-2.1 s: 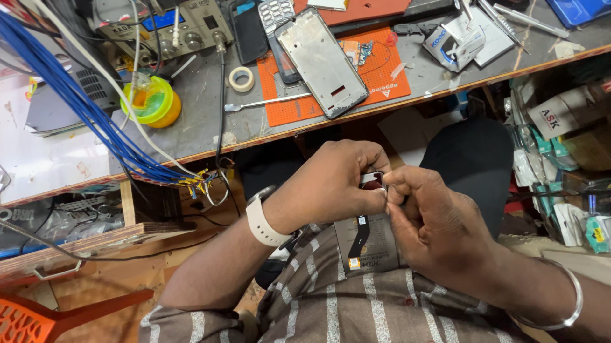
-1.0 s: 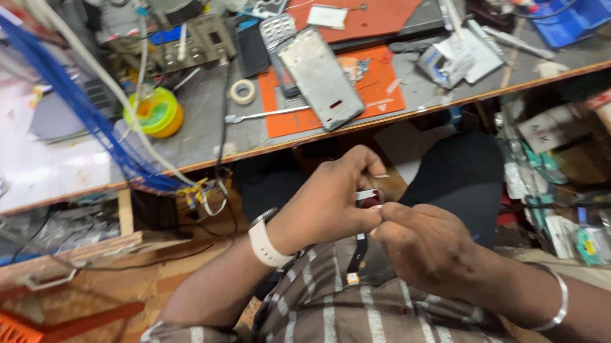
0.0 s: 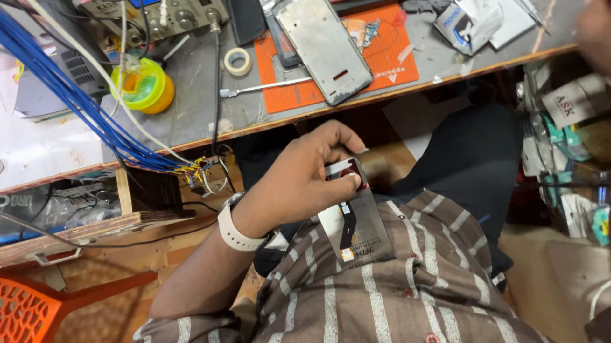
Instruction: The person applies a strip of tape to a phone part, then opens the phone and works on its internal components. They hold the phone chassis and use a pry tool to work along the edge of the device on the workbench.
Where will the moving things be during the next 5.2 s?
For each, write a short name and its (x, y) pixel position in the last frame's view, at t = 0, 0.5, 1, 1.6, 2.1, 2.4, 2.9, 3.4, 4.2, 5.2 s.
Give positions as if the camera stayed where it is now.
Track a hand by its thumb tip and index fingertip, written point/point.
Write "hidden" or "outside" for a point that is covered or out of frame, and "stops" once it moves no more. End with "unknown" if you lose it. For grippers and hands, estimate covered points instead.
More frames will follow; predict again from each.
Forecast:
replacement phone display with flex cable: (353, 217) (348, 224) (346, 224) (347, 227) (348, 228) (349, 226) (350, 226) (329, 181) (430, 116) (449, 118)
silver craft knife: (484, 129) (415, 257) (393, 251) (388, 255) (389, 258) (432, 280) (404, 192) outside outside outside
left hand: (356, 182)/(359, 153) (347, 187)/(348, 180) (348, 189)/(348, 181) (348, 190)/(348, 185) (351, 190)/(350, 185) (347, 193)/(347, 184) (349, 196)/(348, 170) (301, 149)/(301, 132) (368, 139)/(361, 108) (339, 38)/outside
right hand: (534, 29)/(553, 14) (389, 237)/(406, 225) (376, 238)/(372, 225) (375, 235)/(374, 230) (379, 242)/(375, 236) (402, 240)/(393, 228) (382, 183)/(381, 180) outside (420, 156)/(400, 95) (462, 143)/(432, 97)

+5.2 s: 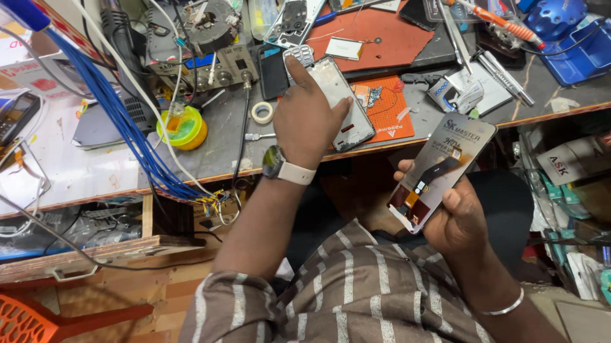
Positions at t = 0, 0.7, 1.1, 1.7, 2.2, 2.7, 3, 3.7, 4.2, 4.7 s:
replacement phone display with flex cable: (441, 171) (461, 132) (405, 94) (383, 85) (363, 67) (347, 76) (328, 80) (321, 84) (322, 83) (309, 83)
silver phone chassis: (341, 103) (331, 88) (330, 88) (323, 81) (316, 85) (298, 78) (295, 77) (298, 88) (323, 83) (312, 85)
left hand: (346, 100)/(282, 59) (322, 86)/(315, 68) (295, 82)/(315, 75) (290, 93)/(314, 71) (270, 107)/(304, 69) (266, 110)/(299, 67) (270, 112)/(302, 68) (265, 106)/(306, 70) (313, 116)/(318, 84) (310, 125)/(300, 78)
right hand: (452, 194)/(426, 153) (467, 156)/(449, 130) (391, 133)/(439, 79) (378, 124)/(428, 57) (368, 111)/(412, 26) (352, 116)/(400, 20) (346, 117)/(393, 22) (345, 120)/(387, 18) (345, 120)/(384, 21) (334, 125)/(375, 20)

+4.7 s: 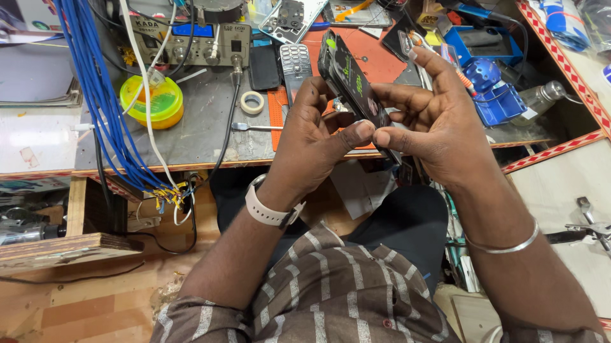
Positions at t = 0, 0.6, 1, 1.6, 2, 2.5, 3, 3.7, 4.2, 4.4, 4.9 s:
replacement phone display with flex cable: (359, 91) (361, 97) (366, 99) (368, 115) (384, 128) (403, 156) (420, 161) (424, 170) (420, 173) (417, 174) (375, 133)
silver phone chassis: (349, 92) (350, 100) (359, 103) (366, 117) (382, 130) (401, 154) (418, 155) (423, 166) (420, 167) (415, 167) (374, 135)
left hand: (369, 129)/(350, 84) (368, 132)/(355, 83) (353, 113)/(361, 94) (345, 109)/(360, 104) (359, 121)/(366, 105) (389, 152)/(378, 152) (396, 167)/(398, 152) (404, 180)/(406, 164) (407, 180)/(398, 170) (396, 172)/(387, 167) (337, 112)/(346, 105)
right hand: (381, 132)/(415, 50) (380, 141)/(419, 54) (369, 150)/(397, 90) (417, 144)/(409, 138) (418, 147)/(415, 126) (426, 149)/(427, 144) (450, 161)/(453, 143) (449, 170)/(460, 158) (433, 177)/(456, 162) (441, 157)/(454, 144) (411, 166)/(420, 150)

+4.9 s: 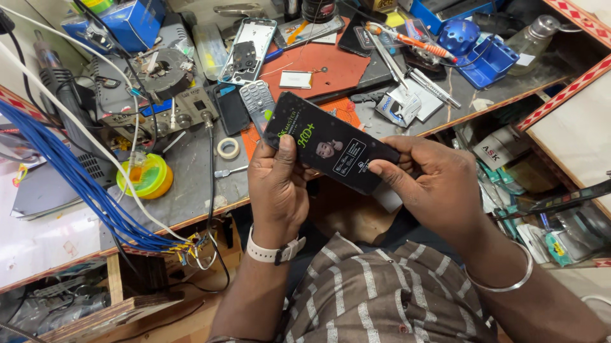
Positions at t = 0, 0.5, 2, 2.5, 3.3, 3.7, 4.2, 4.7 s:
replacement phone display with flex cable: (330, 144) (336, 137) (209, 146) (273, 145) stops
silver phone chassis: (329, 146) (335, 139) (204, 142) (267, 140) stops
blue phone motherboard: (320, 121) (320, 121) (320, 121) (320, 121) (313, 109) (323, 98) (328, 113) (332, 108)
small blue charging board: hidden hidden hidden hidden (362, 61) (373, 31) (365, 87) (361, 102)
left hand: (284, 137)/(294, 126) (325, 148)/(316, 130) (144, 136)/(203, 106) (227, 129)/(271, 102) (215, 131)/(263, 103) (218, 130)/(266, 102) (217, 129)/(266, 101) (209, 133)/(269, 104)
right hand: (376, 166)/(384, 145) (385, 147)/(380, 141) (448, 158)/(454, 158) (345, 112)/(342, 98) (367, 65)/(370, 55) (383, 35)/(385, 31) (357, 102)/(364, 79) (339, 118)/(342, 105)

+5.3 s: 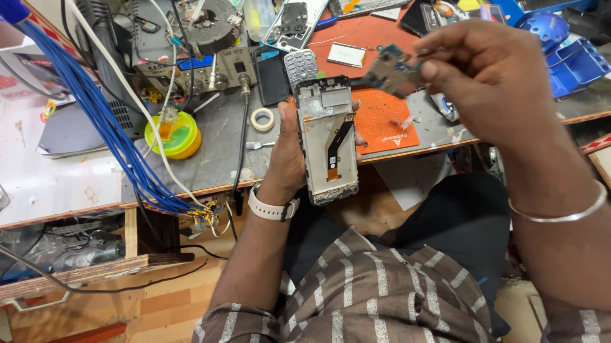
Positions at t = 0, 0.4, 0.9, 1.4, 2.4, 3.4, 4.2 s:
replacement phone display with flex cable: (330, 148) (337, 152) (338, 154) (343, 157) (347, 164) (345, 151) (343, 146)
silver phone chassis: (327, 140) (335, 144) (336, 145) (340, 149) (345, 153) (342, 143) (339, 138)
blue phone motherboard: (393, 71) (345, 96) (334, 102) (336, 105) (326, 103) (335, 102) (328, 99)
small blue charging board: (405, 124) (387, 142) (387, 142) (387, 142) (387, 142) (387, 142) (375, 187)
left hand: (277, 108)/(344, 98) (289, 107)/(354, 107) (300, 107)/(354, 107) (316, 111)/(355, 118) (331, 114)/(338, 124) (323, 109)/(340, 112) (315, 107)/(332, 101)
right hand: (425, 67)/(420, 49) (375, 83)/(367, 68) (359, 91)/(354, 77) (357, 91)/(360, 72) (335, 101)/(326, 80) (396, 100)/(392, 84) (373, 167)/(372, 153)

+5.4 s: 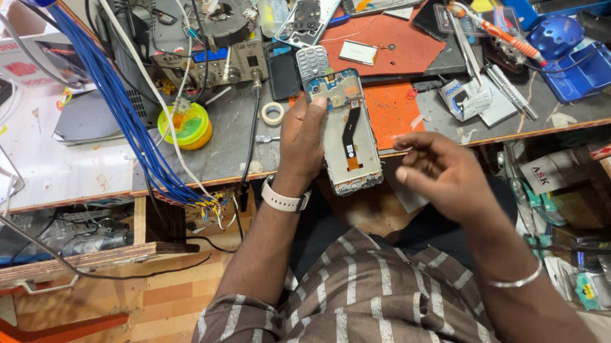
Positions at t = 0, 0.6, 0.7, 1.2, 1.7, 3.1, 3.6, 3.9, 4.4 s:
small blue charging board: hidden (388, 175) (386, 181) (373, 191) (371, 187) stops
left hand: (320, 100)/(337, 90) (321, 101)/(338, 87) (320, 101)/(337, 88) (322, 103)/(336, 95) (323, 103)/(338, 95) (330, 106)/(343, 94) stops
right hand: (394, 175)/(394, 145) (398, 175)/(400, 161) (400, 181)/(403, 166) (393, 186)/(396, 168) (390, 183)/(394, 168) (387, 180)/(400, 164) stops

